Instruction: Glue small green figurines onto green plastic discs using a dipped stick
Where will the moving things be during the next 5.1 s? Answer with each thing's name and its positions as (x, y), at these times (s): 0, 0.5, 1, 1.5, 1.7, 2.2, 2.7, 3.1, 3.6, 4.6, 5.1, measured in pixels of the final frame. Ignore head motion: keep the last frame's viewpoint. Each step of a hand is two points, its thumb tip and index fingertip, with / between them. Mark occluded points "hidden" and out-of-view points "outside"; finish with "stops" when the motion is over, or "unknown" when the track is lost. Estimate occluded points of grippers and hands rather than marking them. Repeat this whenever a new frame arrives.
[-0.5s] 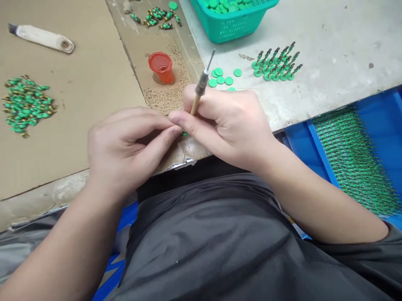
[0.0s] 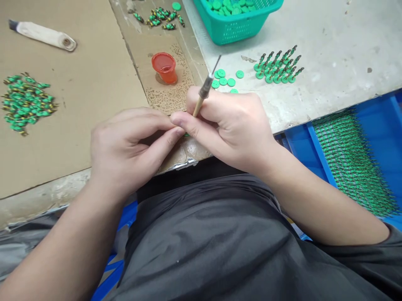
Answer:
wooden glue stick: (203, 94) (190, 112) (208, 81) (195, 85) (188, 75) (240, 110) (242, 127) (301, 124) (307, 90) (284, 87) (335, 115)
green figurine on disc base: (187, 135) (187, 132) (188, 129) (186, 129) (186, 129) (163, 135) (177, 121) (264, 88) (270, 104) (260, 105) (258, 81)
left hand: (181, 127)/(181, 133) (179, 129)/(183, 132) (182, 129)/(186, 130) (180, 128)/(184, 127) (179, 129)/(184, 130) (150, 113)/(162, 126) unknown
right hand: (158, 114)/(178, 124) (164, 121)/(167, 124) (181, 114)/(193, 126) (171, 118)/(183, 128) (169, 113)/(183, 127) (205, 120)/(214, 136) (210, 132)/(213, 151) (282, 118)/(271, 137) (291, 87)/(280, 112) (267, 92)/(272, 108) (314, 110)/(302, 127)

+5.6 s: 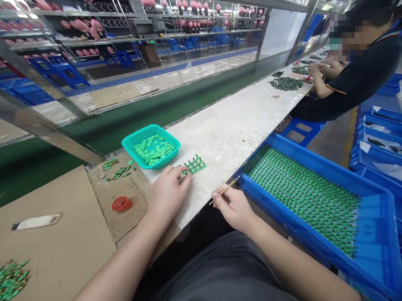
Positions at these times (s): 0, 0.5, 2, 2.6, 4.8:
wooden glue stick: (225, 190) (224, 190) (171, 223) (142, 199) (117, 195)
left hand: (187, 173)/(188, 171) (190, 169)/(192, 173) (129, 253)/(138, 242) (126, 263)/(136, 246) unknown
right hand: (211, 195)/(215, 204) (211, 195)/(214, 204) (175, 247)/(163, 234) (131, 198)/(137, 210) (101, 207)/(113, 214)

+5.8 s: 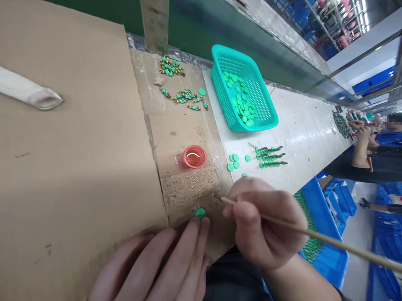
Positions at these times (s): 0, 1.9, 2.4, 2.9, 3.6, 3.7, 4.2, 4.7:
wooden glue stick: (295, 228) (242, 136) (306, 162) (285, 251) (294, 232) (305, 223) (248, 260) (246, 279)
green plastic disc: (200, 213) hidden hidden (202, 212) (202, 212) (200, 212) (206, 248) (205, 265)
right hand: (240, 205)/(235, 223) (195, 138)/(211, 166) (226, 159)/(235, 190) (217, 232)/(235, 258) (247, 217)/(246, 232) (262, 214)/(258, 227) (219, 237)/(206, 255) (211, 263)/(202, 266)

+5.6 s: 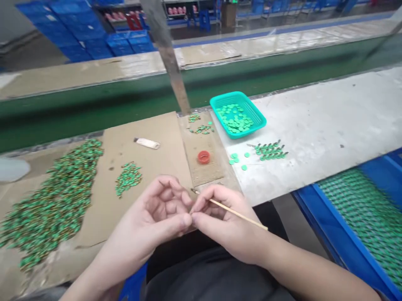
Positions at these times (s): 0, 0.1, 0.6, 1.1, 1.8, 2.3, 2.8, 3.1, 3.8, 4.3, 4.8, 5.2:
wooden glue stick: (229, 210) (240, 207) (236, 192) (244, 177) (237, 179) (220, 177) (206, 184) (228, 184) (236, 170) (224, 179) (231, 177) (224, 190)
green plastic disc: hidden hidden (218, 189) (221, 188) (227, 190) hidden hidden hidden (226, 191) (226, 192) (225, 193) (222, 197)
small green and gold figurine: hidden hidden (204, 197) (212, 193) (217, 194) hidden hidden hidden (216, 193) (216, 195) (216, 196) (213, 197)
left hand: (192, 211)/(180, 196) (206, 215)/(195, 205) (198, 202)/(204, 198) (208, 196)/(214, 194) (209, 200)/(217, 197) (209, 198)/(214, 197) (208, 200)/(213, 198) (209, 200)/(214, 199) (210, 198)/(215, 198) (211, 199)/(216, 198) (210, 200)/(216, 197) (210, 199)/(214, 200)
right hand: (180, 226)/(195, 212) (188, 230)/(209, 211) (236, 190)/(223, 177) (232, 184)/(232, 191) (221, 186)/(224, 196) (213, 187)/(215, 198) (210, 190)/(208, 196) (217, 190)/(219, 202) (217, 184)/(222, 195) (213, 190)/(213, 200) (215, 188)/(220, 200) (214, 194)/(214, 202)

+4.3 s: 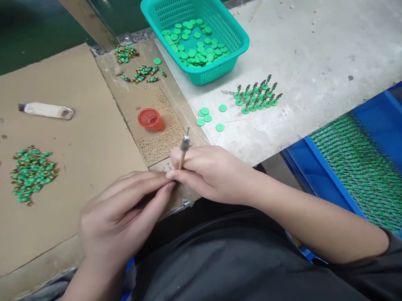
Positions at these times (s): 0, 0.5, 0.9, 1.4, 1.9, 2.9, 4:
wooden glue stick: (183, 153) (192, 147) (185, 170) (230, 139) (243, 176) (326, 152) (257, 101)
green plastic disc: (177, 177) (177, 178) (171, 186) (164, 196) (170, 230) (272, 112) (272, 112)
small green and gold figurine: (174, 178) (174, 179) (167, 183) (157, 190) (158, 215) (279, 108) (279, 108)
green plastic disc: (207, 118) (207, 118) (207, 118) (207, 118) (207, 118) hidden (172, 177)
left hand: (170, 184)/(175, 183) (169, 185)/(175, 181) (168, 185)/(172, 185) (153, 186)/(156, 187) (152, 214)/(160, 203) (208, 105)/(209, 107) (172, 183)/(178, 178)
right hand: (163, 174)/(171, 185) (163, 171)/(180, 185) (163, 182)/(171, 189) (191, 159)/(201, 172) (217, 183)/(220, 194) (313, 164)/(312, 138) (224, 99)/(215, 123)

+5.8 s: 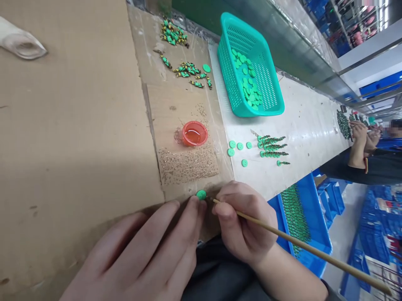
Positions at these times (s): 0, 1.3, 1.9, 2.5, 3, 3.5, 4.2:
wooden glue stick: (286, 237) (246, 103) (290, 225) (281, 229) (287, 194) (246, 250) (250, 246)
green plastic disc: (201, 195) hidden (201, 194) (201, 195) (199, 199) (197, 235) (202, 245)
right hand: (219, 210)/(215, 218) (193, 111)/(202, 141) (224, 204)/(221, 220) (214, 206)/(216, 225) (252, 189)/(241, 197) (213, 234)/(204, 238) (211, 231)/(209, 231)

